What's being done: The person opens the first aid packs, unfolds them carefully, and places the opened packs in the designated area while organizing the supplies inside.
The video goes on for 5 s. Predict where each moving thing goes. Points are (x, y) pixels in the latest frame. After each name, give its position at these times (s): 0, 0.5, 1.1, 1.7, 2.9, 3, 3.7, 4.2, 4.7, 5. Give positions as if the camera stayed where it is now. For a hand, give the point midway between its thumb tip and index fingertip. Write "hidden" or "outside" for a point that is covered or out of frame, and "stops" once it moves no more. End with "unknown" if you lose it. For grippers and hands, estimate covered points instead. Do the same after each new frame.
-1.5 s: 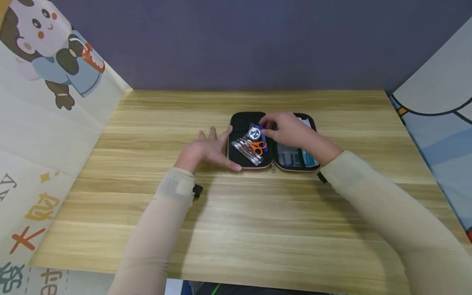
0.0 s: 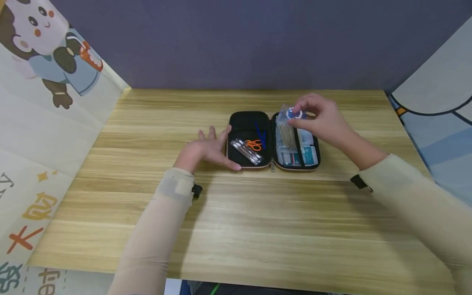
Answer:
tape roll in clear wrapper: (294, 115) (320, 147) (313, 156) (310, 156) (300, 155) (299, 154) (292, 156) stops
right hand: (293, 118) (321, 149) (316, 160) (311, 159) (308, 158) (308, 157) (306, 164) (308, 159) (312, 148) (313, 149)

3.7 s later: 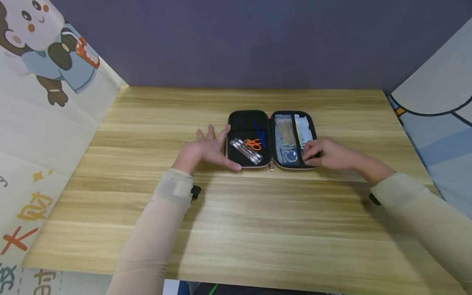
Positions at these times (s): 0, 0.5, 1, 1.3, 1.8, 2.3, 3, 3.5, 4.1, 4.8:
blue plastic tweezers: (261, 135) (261, 135) (261, 135) (261, 135) (261, 135) (261, 135) (256, 136) (252, 137) (243, 131) (244, 130)
orange-handled scissors: (251, 143) (251, 143) (251, 143) (251, 143) (251, 143) (251, 143) (251, 138) (251, 135) (250, 137) (251, 132)
left hand: (236, 145) (237, 145) (236, 143) (246, 146) (249, 151) (252, 151) (266, 145) (244, 133) (233, 130) (234, 129)
right hand: (306, 164) (307, 159) (312, 148) stops

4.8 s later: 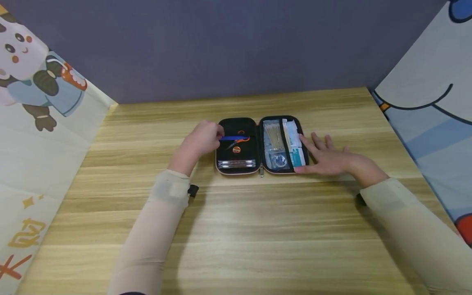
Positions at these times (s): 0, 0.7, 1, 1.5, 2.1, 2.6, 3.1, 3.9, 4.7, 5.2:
blue plastic tweezers: (232, 138) (225, 141) (231, 138) (236, 138) (241, 138) (242, 137) (242, 138) (240, 132) (232, 130) (232, 130)
orange-handled scissors: (239, 139) (239, 134) (240, 128) stops
left hand: (222, 138) (214, 141) (220, 139) (228, 143) (236, 133) (240, 133) (236, 133) (237, 132) (238, 153) (239, 162)

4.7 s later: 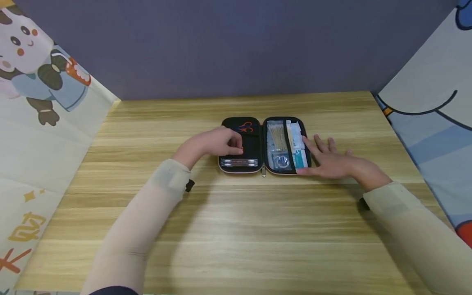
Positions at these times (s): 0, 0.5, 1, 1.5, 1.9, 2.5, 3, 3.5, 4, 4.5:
clear packet of iodine swabs: (240, 163) (241, 163) (241, 134) (242, 141) (242, 147) (242, 162) (241, 165) stops
left hand: (242, 153) (242, 162) (245, 132) (246, 141) (245, 146) (247, 154) (251, 158) (253, 156) (249, 155) (246, 152)

